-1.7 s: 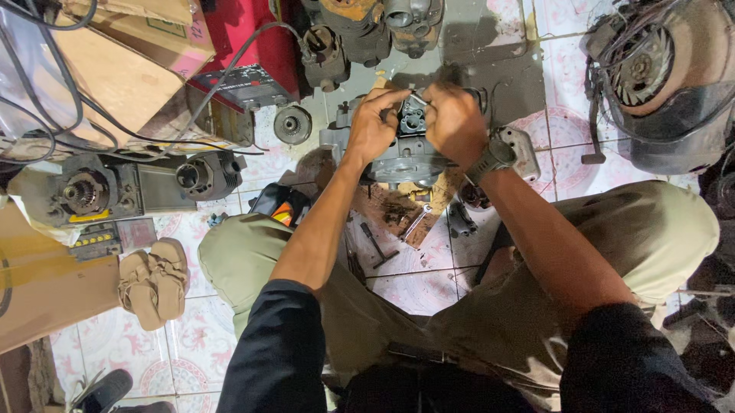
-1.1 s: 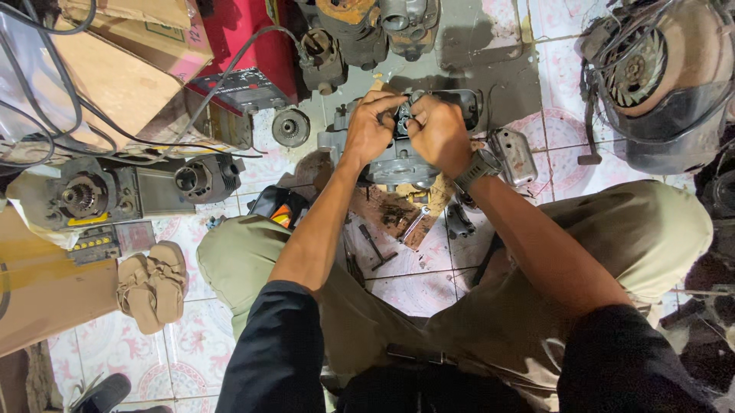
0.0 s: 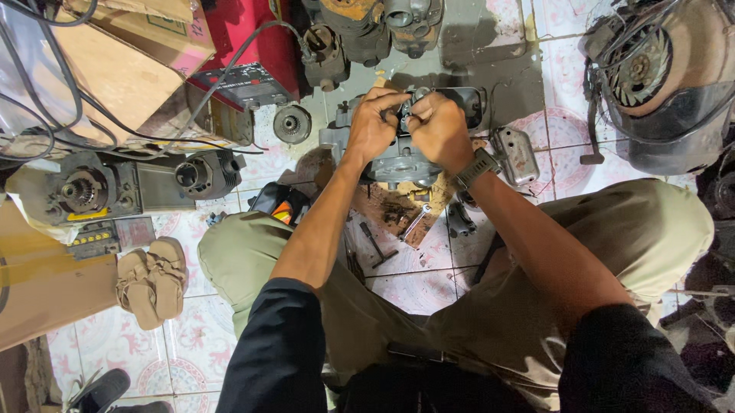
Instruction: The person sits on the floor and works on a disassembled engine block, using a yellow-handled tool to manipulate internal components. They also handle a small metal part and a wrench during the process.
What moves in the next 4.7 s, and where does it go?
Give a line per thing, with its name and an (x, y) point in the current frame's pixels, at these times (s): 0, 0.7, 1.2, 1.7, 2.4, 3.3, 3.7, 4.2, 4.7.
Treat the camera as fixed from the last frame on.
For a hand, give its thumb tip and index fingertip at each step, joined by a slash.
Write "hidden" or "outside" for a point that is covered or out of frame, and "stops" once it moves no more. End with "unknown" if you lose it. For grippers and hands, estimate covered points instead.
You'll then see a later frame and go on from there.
left hand: (390, 113)/(411, 97) (388, 112)/(410, 95) (390, 109)/(408, 97) (399, 118)/(399, 110) (399, 117)/(397, 110) (386, 104)/(402, 95) (398, 110)/(406, 100) (404, 113)/(410, 102) (405, 108)/(410, 99)
right hand: (412, 120)/(411, 113) (403, 116)/(415, 97) (403, 114)/(411, 101) (404, 109)/(412, 101) (423, 100)/(407, 91) (391, 122)/(404, 104) (385, 135)/(409, 99) (420, 124)/(409, 100) (416, 108)/(418, 103)

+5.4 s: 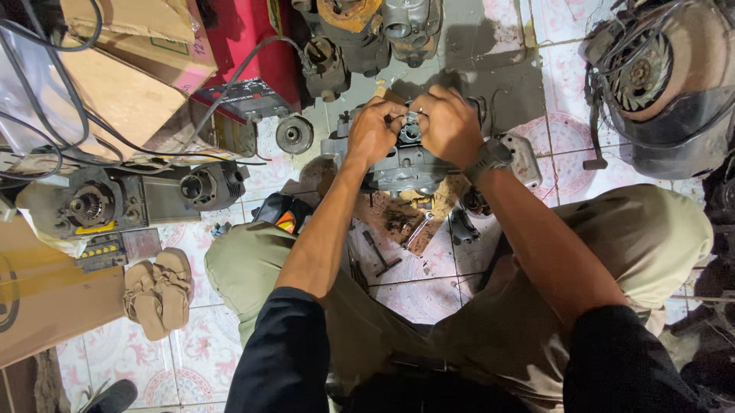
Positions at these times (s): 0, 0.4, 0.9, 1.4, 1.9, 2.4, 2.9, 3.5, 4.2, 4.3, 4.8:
small silver wrench: (415, 112) (422, 99) (420, 101) (406, 96) (410, 106) stops
right hand: (420, 118)/(417, 113) (436, 84)/(435, 89) (418, 99)/(417, 96) (410, 102)/(397, 92) (415, 102)/(403, 109) (394, 110)/(404, 94) (409, 105)/(407, 98) (421, 94)/(408, 93) (430, 103)/(407, 101) (434, 102)/(406, 103) (405, 104)/(421, 103)

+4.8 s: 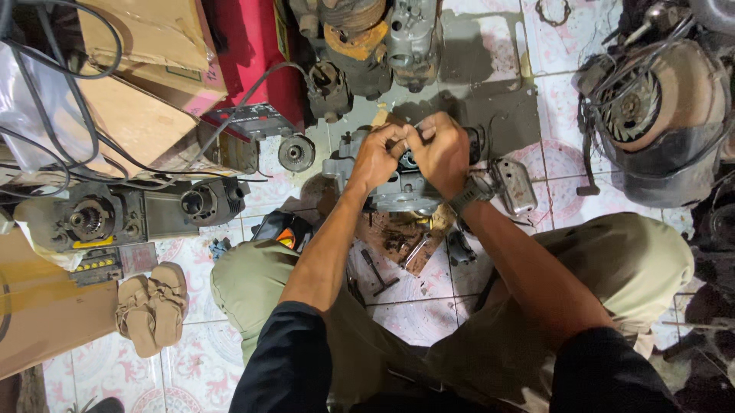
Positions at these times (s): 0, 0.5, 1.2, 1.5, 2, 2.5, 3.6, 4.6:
right hand: (408, 131)/(424, 131) (410, 133)/(401, 124) (403, 140)/(399, 128) (417, 133)/(410, 121) (429, 121)/(422, 118) (416, 128)/(432, 121) (408, 145)/(398, 136) (423, 117)/(418, 113)

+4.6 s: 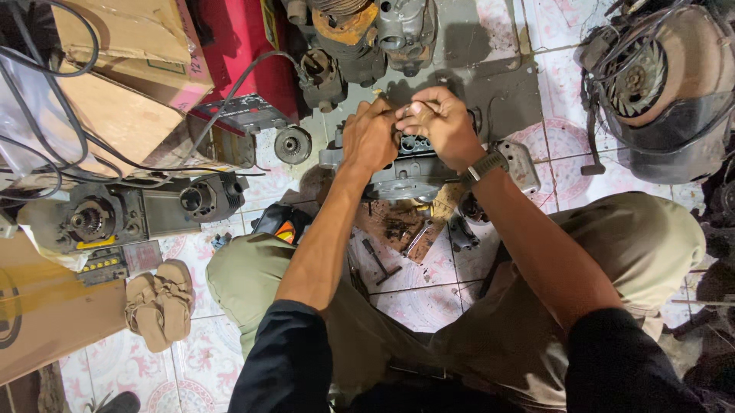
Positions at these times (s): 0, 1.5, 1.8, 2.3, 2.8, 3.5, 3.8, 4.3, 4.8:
right hand: (415, 102)/(411, 98) (404, 109)/(413, 106) (398, 110)/(389, 101) (405, 122)/(400, 131) (413, 124)/(400, 111) (400, 109)/(403, 96) (399, 110)/(407, 109) (401, 116)/(386, 116) (407, 123)/(396, 123)

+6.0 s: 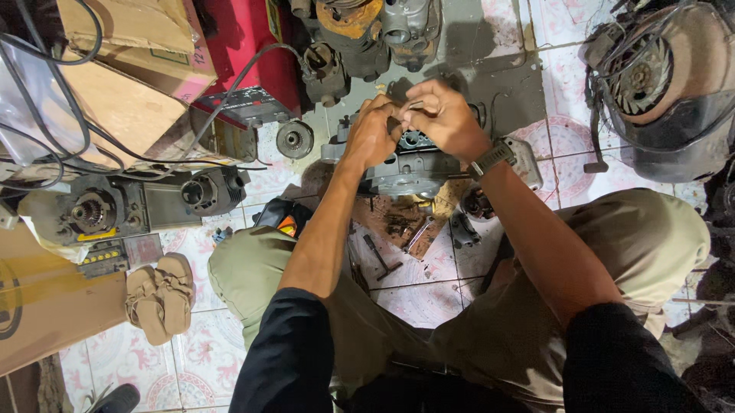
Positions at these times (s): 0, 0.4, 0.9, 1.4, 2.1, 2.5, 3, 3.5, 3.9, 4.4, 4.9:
left hand: (403, 126)/(397, 121) (403, 127)/(398, 121) (402, 128)/(397, 121) (402, 128)/(398, 119) (404, 129)/(399, 121) (403, 127)/(398, 120) (403, 131)/(398, 123) (402, 128)/(398, 122) (401, 128)/(394, 123) (402, 127)/(400, 118) (427, 149)/(420, 140)
right hand: (408, 116)/(405, 93) (405, 113)/(410, 106) (404, 113)/(399, 108) (401, 115)/(403, 105) (408, 110)/(408, 104) (403, 113)/(400, 105) (403, 114)/(406, 107) (403, 116)/(402, 104) (402, 116)/(399, 109) (405, 110)/(413, 107) (416, 120)/(426, 124)

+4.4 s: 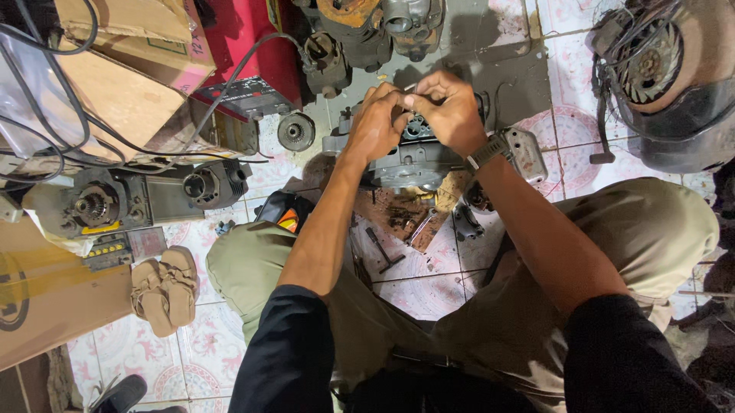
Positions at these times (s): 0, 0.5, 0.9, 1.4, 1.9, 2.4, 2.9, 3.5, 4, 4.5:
small silver wrench: (410, 89) (421, 101) (423, 192) (425, 194) (426, 186) (431, 194) (483, 132) (449, 103) stops
left hand: (404, 116)/(402, 107) (429, 137)/(422, 128) (416, 216)/(416, 205) (391, 215)/(386, 214) (391, 210)/(379, 207) (417, 217)/(425, 213) (418, 126)/(423, 112) (424, 113)/(425, 87) (423, 115)/(433, 91) (420, 112)/(427, 90)
right hand: (406, 98)/(415, 96) (418, 108)/(428, 111) (419, 192)/(426, 195) (413, 199)/(420, 194) (420, 190)/(424, 184) (430, 207)/(426, 197) (473, 140)/(467, 134) (447, 105)/(441, 98) (447, 102)/(443, 96) (452, 108)/(447, 104)

